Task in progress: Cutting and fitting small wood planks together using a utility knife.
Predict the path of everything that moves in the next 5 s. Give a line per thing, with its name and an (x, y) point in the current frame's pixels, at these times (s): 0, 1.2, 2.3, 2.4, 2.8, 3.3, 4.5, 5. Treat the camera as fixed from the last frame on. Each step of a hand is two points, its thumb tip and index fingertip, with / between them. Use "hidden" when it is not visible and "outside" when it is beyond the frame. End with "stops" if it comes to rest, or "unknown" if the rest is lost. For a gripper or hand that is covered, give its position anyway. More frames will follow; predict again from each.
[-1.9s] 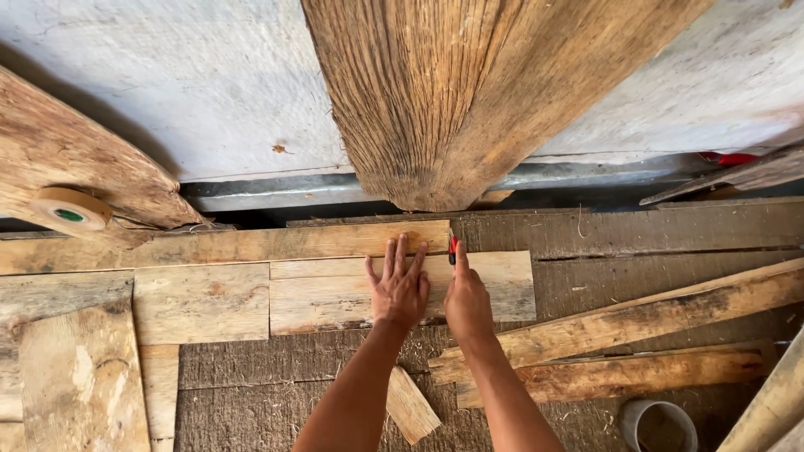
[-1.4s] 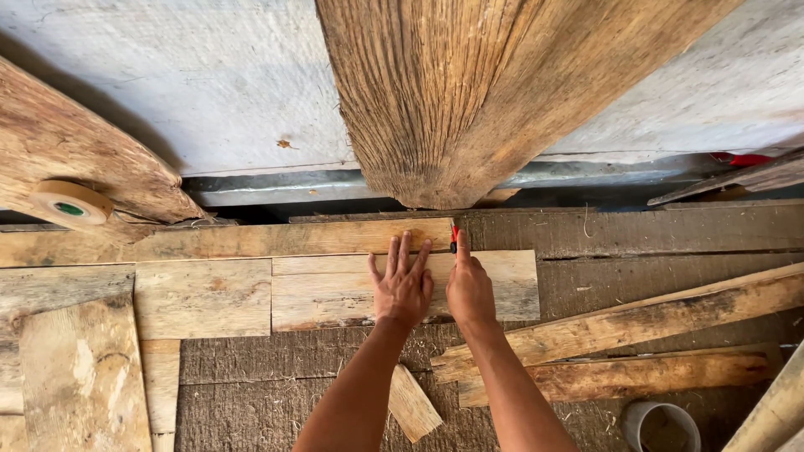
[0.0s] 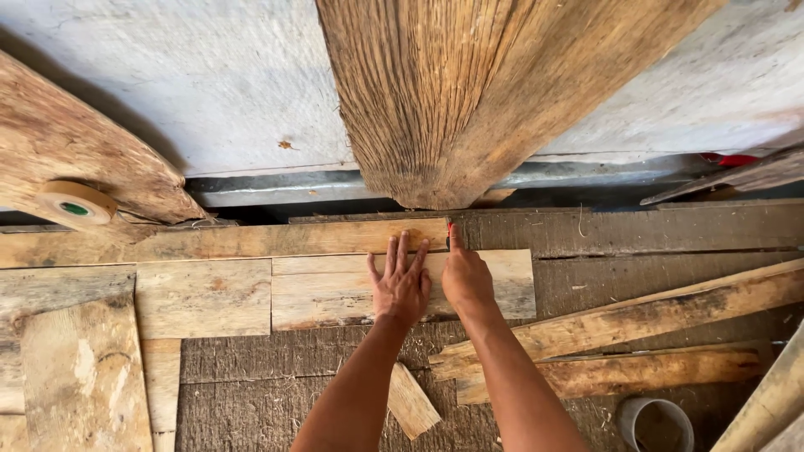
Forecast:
red utility knife: (448, 236) (456, 242) (452, 252) (452, 258) (456, 275) (453, 243) (458, 271) (481, 266)
right hand: (450, 260)/(461, 223) (458, 270)/(472, 234) (454, 280)/(465, 240) (454, 288)/(465, 246) (461, 299)/(471, 263) (454, 269)/(468, 232) (460, 298)/(474, 264) (477, 276)/(488, 262)

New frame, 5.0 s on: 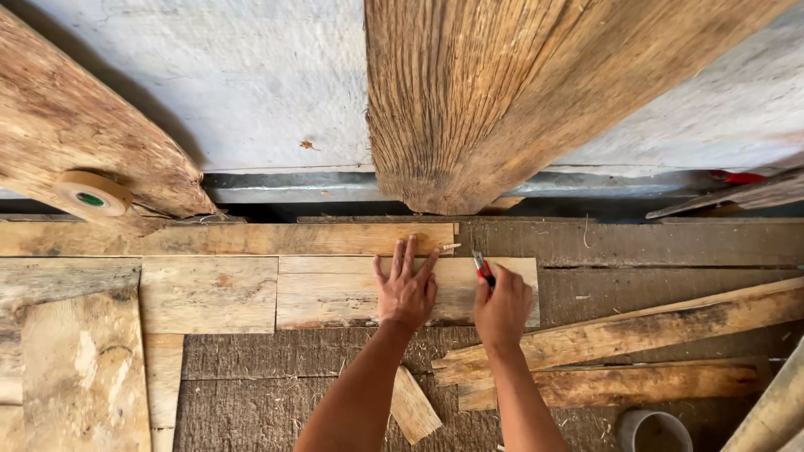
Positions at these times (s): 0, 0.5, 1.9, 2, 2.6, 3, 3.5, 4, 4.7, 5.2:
red utility knife: (485, 271) hidden (476, 270) (479, 275) (485, 295) (485, 295) (485, 295) (485, 295) (475, 306) (415, 417)
small pale wood offcut: (412, 404) (412, 404) (412, 404) (412, 404) (412, 404) (408, 406) (459, 384) (487, 386) (532, 391) (532, 391)
left hand: (431, 277)/(436, 249) (431, 277)/(436, 248) (428, 277)/(433, 248) (429, 278)/(432, 249) (414, 284)/(408, 258) (385, 386)/(381, 363) (389, 411)/(387, 390) (439, 403)/(426, 372) (425, 416)/(417, 389) outside/(361, 451)
right hand: (481, 280)/(492, 267) (453, 252)/(456, 249) (491, 229)/(491, 227) (493, 239)/(492, 238) (483, 371)/(492, 355) (409, 419)/(430, 381) (481, 395)/(479, 385) (507, 353)/(521, 336) (478, 330)/(486, 319) (418, 447)/(413, 423)

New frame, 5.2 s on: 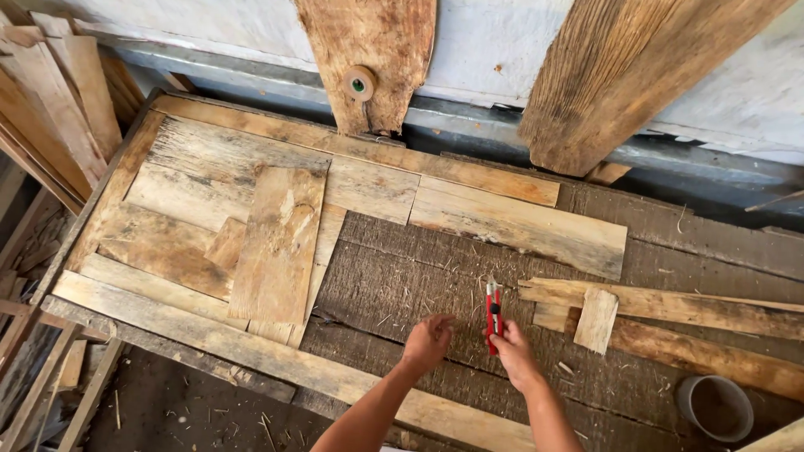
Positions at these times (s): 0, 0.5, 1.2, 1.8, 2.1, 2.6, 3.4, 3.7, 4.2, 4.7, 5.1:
red utility knife: (494, 315) (447, 315) (387, 291) (374, 264) (373, 255) (351, 232) (349, 230) (346, 231) (340, 227) stops
left hand: (449, 329)/(450, 319) (373, 311)/(376, 303) (321, 274)/(325, 264) (329, 243)/(342, 218) (335, 239)/(344, 215) stops
right hand: (491, 336)/(490, 321) (437, 323)/(448, 331) (381, 299)/(392, 311) (366, 275)/(373, 282) (366, 268)/(373, 268) (348, 251)/(362, 227) (346, 250)/(362, 222) (342, 246)/(361, 220) (334, 244)/(354, 218) stops

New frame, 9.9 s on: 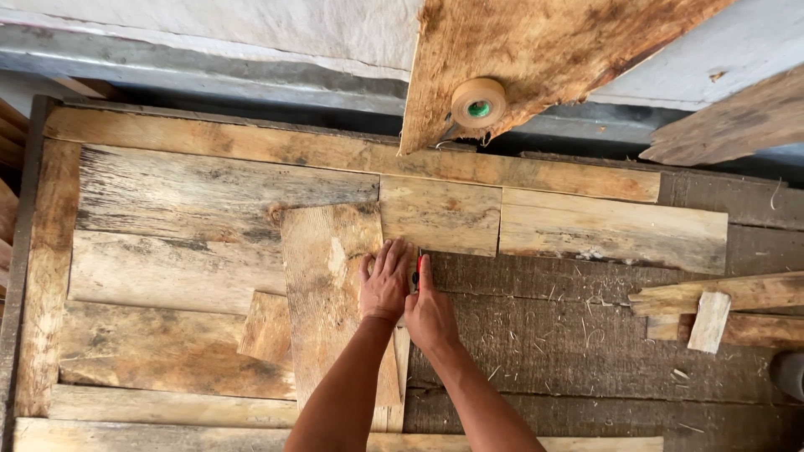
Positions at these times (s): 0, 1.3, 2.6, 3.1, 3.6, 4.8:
left hand: (415, 284)/(408, 244) (407, 274)/(407, 243) (414, 282)/(408, 242) (406, 271)/(408, 242) (406, 270)/(408, 243) (411, 280)/(408, 245)

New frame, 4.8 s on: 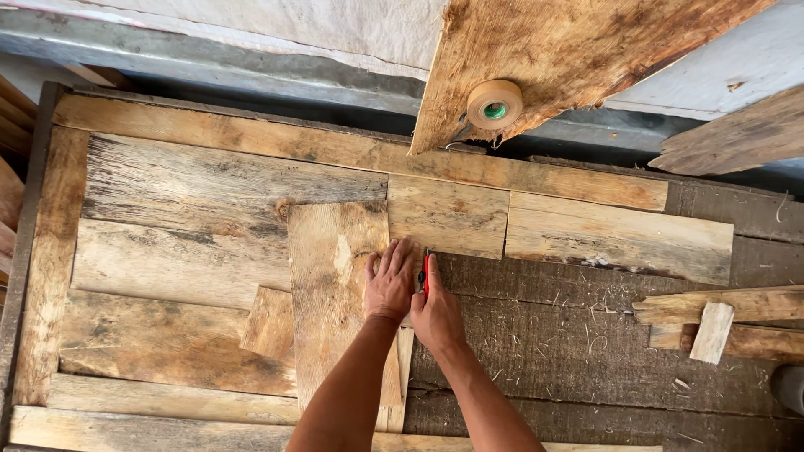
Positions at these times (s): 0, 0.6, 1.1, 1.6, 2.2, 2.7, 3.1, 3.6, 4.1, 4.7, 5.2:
red utility knife: (425, 272) (426, 271) (508, 271) (521, 258) (534, 215) (532, 220) (531, 223) (459, 189) (448, 186) (425, 201) (430, 189)
right hand: (418, 294)/(438, 253) (422, 294)/(439, 257) (503, 286)/(508, 278) (519, 274)/(523, 261) (537, 238)/(544, 215) (530, 248)/(543, 214) (529, 244)/(548, 212) (473, 210)/(471, 182) (465, 208)/(459, 181) (445, 221)/(437, 194) (449, 217)/(443, 184)

